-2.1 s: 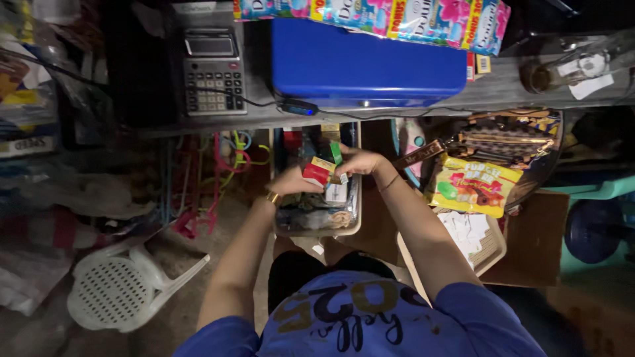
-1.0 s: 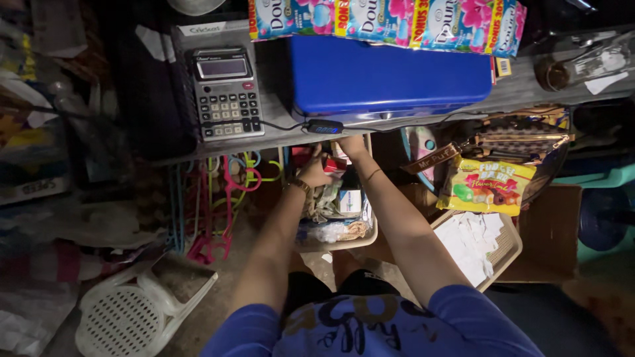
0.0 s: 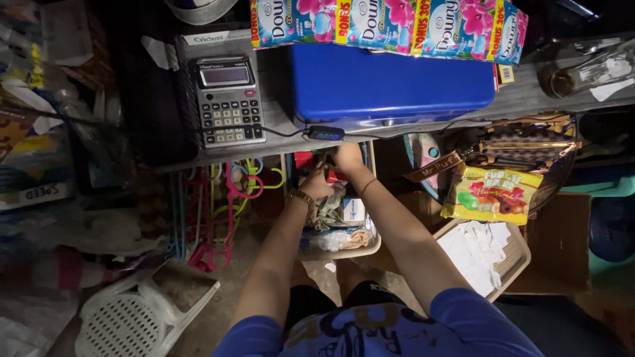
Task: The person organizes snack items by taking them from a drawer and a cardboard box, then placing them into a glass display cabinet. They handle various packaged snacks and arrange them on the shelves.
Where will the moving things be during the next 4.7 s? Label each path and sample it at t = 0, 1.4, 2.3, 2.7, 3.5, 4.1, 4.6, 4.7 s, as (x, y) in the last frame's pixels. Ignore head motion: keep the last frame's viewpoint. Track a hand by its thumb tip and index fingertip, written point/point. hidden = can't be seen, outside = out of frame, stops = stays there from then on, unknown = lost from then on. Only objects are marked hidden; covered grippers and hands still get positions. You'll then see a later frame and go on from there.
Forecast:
red cigarette pack: (335, 176) (353, 151) (308, 165) stops
yellow cigarette pack: hidden (313, 176) (318, 183) (314, 181) (332, 168) (395, 172) (441, 161) (443, 157)
left hand: (341, 192)/(334, 161) (321, 184)/(306, 167) (323, 189)/(309, 170) (322, 190)/(306, 165) (334, 178)/(324, 162) (397, 186)/(387, 166) (448, 171)/(443, 153) (450, 166)/(444, 148)
right hand: (332, 147)/(333, 142) (353, 159)/(363, 138) (307, 164)/(315, 155) (309, 155)/(314, 152) (344, 176)/(339, 156) (421, 171)/(423, 161) (507, 99)/(528, 85) (513, 100)/(528, 95)

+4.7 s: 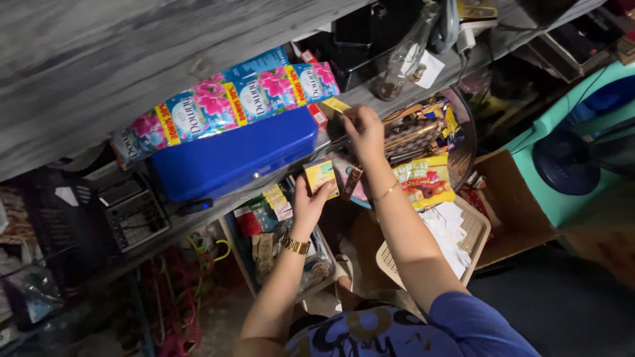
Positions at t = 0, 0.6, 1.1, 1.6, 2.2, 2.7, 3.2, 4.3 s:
yellow cigarette pack: (321, 178) (340, 187) (296, 219) (244, 214) (287, 211) (290, 221) (289, 221) (272, 208)
yellow cigarette pack: (336, 106) (353, 157) (319, 214) (299, 181) (306, 181) hidden hidden (279, 194)
left hand: (329, 183)/(320, 172) (344, 195)/(336, 179) (300, 229)/(301, 214) (252, 217)/(248, 212) (294, 220)/(289, 211) (297, 227)/(288, 220) (296, 228)/(286, 224) (288, 210)/(269, 198)
right hand: (343, 119)/(350, 112) (364, 170)/(370, 154) (321, 207)/(313, 195) (302, 187)/(306, 180) (300, 185)/(299, 177) (282, 182)/(280, 176) (283, 187)/(283, 182) (288, 199)/(283, 188)

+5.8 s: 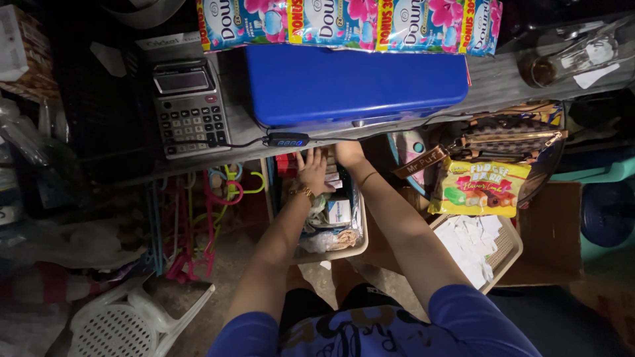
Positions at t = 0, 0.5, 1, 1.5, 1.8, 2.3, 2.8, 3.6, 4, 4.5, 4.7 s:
white and red cigarette pack: hidden hidden outside (482, 39) (494, 50) (556, 136) (564, 152) (332, 160) (315, 154) stops
red and white cigarette pack: (468, 73) (468, 73) (468, 73) (468, 73) (470, 46) (448, 48) (384, 113) (306, 191) (296, 193) (288, 189) (292, 189)
left hand: (335, 192)/(322, 154) (333, 189)/(322, 159) (433, 178)/(436, 162) (490, 84)/(482, 55) (487, 102)/(488, 73) (472, 97)/(463, 88) (491, 149)/(492, 136) (309, 196)/(302, 183) (300, 198)/(291, 184) (290, 194)/(282, 181) (294, 195)/(288, 182)
right hand: (331, 139)/(334, 132) (331, 153)/(333, 145) (473, 119)/(469, 114) (459, 45)/(493, 21) (480, 73)/(495, 70) (541, 142)/(552, 133) (539, 161)/(571, 147) (336, 167)/(339, 152) (309, 156)/(312, 152) (309, 155)/(311, 152) (313, 156)/(317, 153)

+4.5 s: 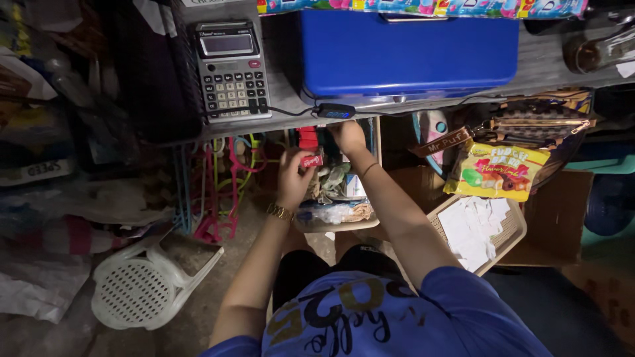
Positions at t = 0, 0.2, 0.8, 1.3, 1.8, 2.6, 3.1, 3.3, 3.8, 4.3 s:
red and white cigarette pack: (312, 161) (315, 161) (331, 144) (331, 149) (328, 146) (329, 132) stops
left hand: (314, 166)/(308, 153) (316, 167)/(311, 154) (327, 150)/(325, 137) (313, 139)/(315, 148) (318, 156)/(318, 148) (329, 171)/(330, 162) (329, 168)/(326, 154) (326, 168)/(323, 149) (322, 171)/(317, 159) (322, 173)/(320, 167)
right hand: (330, 128)/(331, 126) (333, 129)/(336, 126) (336, 151)/(332, 136) (342, 163)/(334, 140) (338, 153)/(335, 140) (358, 143)/(358, 130) (355, 158)/(351, 145) (351, 168)/(354, 145) (334, 160)/(331, 138) (335, 156)/(332, 141)

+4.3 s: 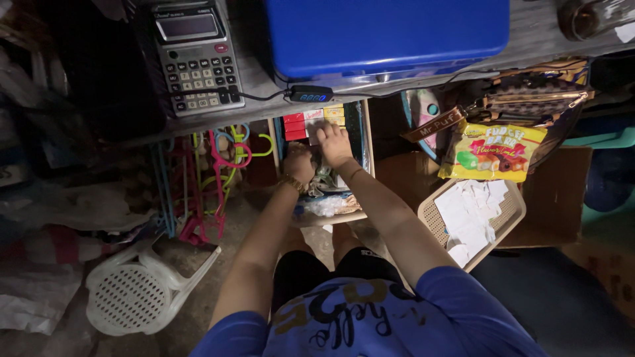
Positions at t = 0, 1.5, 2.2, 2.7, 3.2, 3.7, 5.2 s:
beige perforated lid with papers: (471, 214) (471, 214) (471, 214) (471, 214) (482, 222) (521, 233) (326, 149)
left hand: (311, 163)/(308, 158) (308, 169)/(311, 154) (320, 168)/(324, 156) (428, 207)/(438, 194) (455, 205)/(456, 192) (471, 219)/(480, 205) (294, 183)/(280, 165)
right hand: (323, 145)/(319, 129) (370, 146)/(373, 142) (372, 143)/(380, 134) (483, 235)/(500, 232) (486, 271)/(482, 272) (483, 288)/(481, 285) (375, 167)/(384, 156)

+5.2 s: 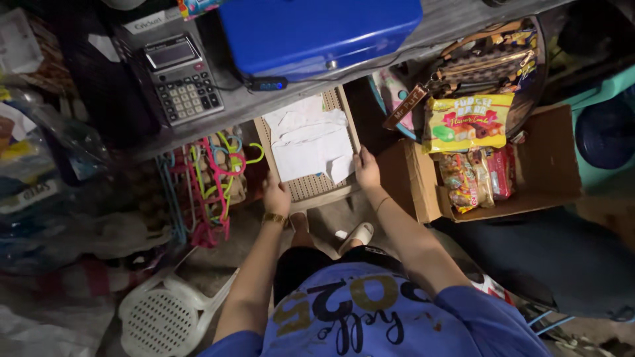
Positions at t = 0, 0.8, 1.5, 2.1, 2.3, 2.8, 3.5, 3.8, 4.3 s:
colorful choco snack pack: (457, 181) (457, 181) (457, 181) (457, 181) (457, 181) (457, 181) (457, 181) (462, 180) (478, 180)
left hand: (284, 179)/(269, 166) (245, 208)/(230, 197) (192, 308)/(174, 308) (209, 208)/(196, 191) (272, 172)/(268, 152) (428, 193)/(437, 179) (483, 193)/(490, 183) (486, 172)/(491, 165) (499, 173)/(502, 167)
right hand: (355, 152)/(361, 142) (247, 184)/(237, 179) (179, 280)/(174, 283) (218, 174)/(209, 174) (292, 143)/(285, 139) (433, 193)/(430, 185) (475, 199)/(476, 198) (474, 199)/(477, 202) (498, 187)/(501, 193)

